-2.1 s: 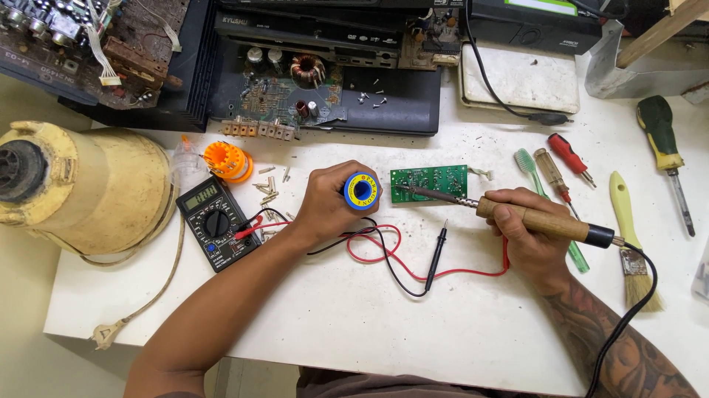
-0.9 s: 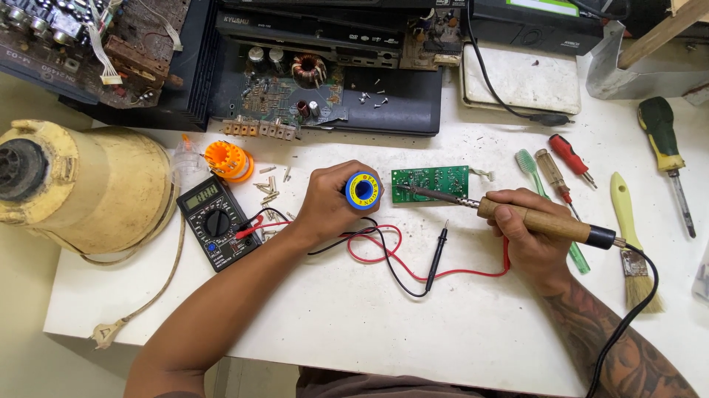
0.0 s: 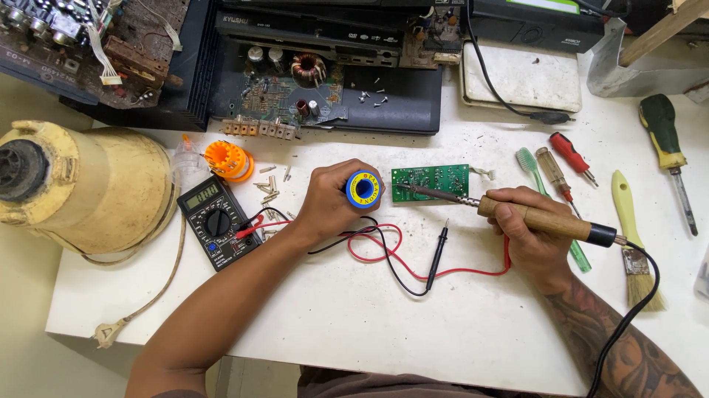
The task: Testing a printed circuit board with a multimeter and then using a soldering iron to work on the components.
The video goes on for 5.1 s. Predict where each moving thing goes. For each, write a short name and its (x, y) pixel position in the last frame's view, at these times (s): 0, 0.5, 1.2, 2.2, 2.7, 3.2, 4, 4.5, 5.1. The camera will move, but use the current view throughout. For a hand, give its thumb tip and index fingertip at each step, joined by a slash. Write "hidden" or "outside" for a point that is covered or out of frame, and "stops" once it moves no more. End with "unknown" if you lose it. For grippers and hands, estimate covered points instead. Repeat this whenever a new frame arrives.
blue and yellow solder spool: (364, 189) (362, 189) (362, 178) (370, 182) (376, 188) stops
left hand: (383, 197)/(380, 179) (383, 195)/(379, 180) (386, 186)/(381, 172) (391, 188)/(385, 175) (398, 192)/(389, 178) stops
right hand: (502, 205)/(493, 192) (512, 205)/(499, 195) (515, 200)/(503, 191) (522, 197)/(510, 187) stops

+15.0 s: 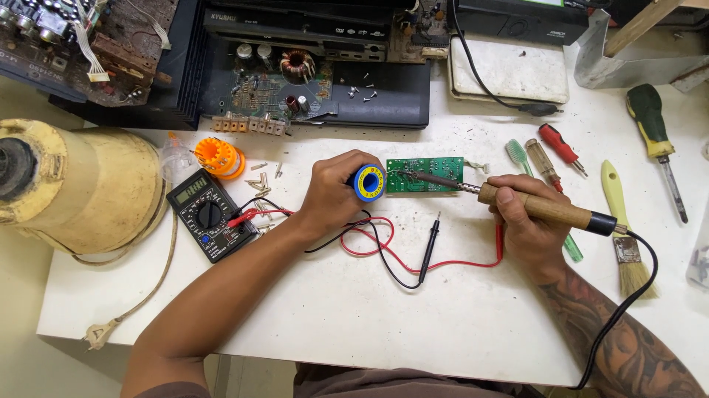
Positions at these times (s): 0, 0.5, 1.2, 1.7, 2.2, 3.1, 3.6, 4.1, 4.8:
wooden-handled soldering iron: (520, 203) (519, 204) (517, 203) (519, 203) (518, 203) (522, 195) (528, 188) (526, 191) (521, 195)
right hand: (506, 188)/(495, 180) (507, 188)/(495, 179) (508, 187)/(496, 179) (506, 188)/(494, 180) (506, 190)/(494, 181) (510, 181)/(498, 172) (519, 170)/(504, 162) (517, 175)/(501, 168) (509, 180)/(494, 174)

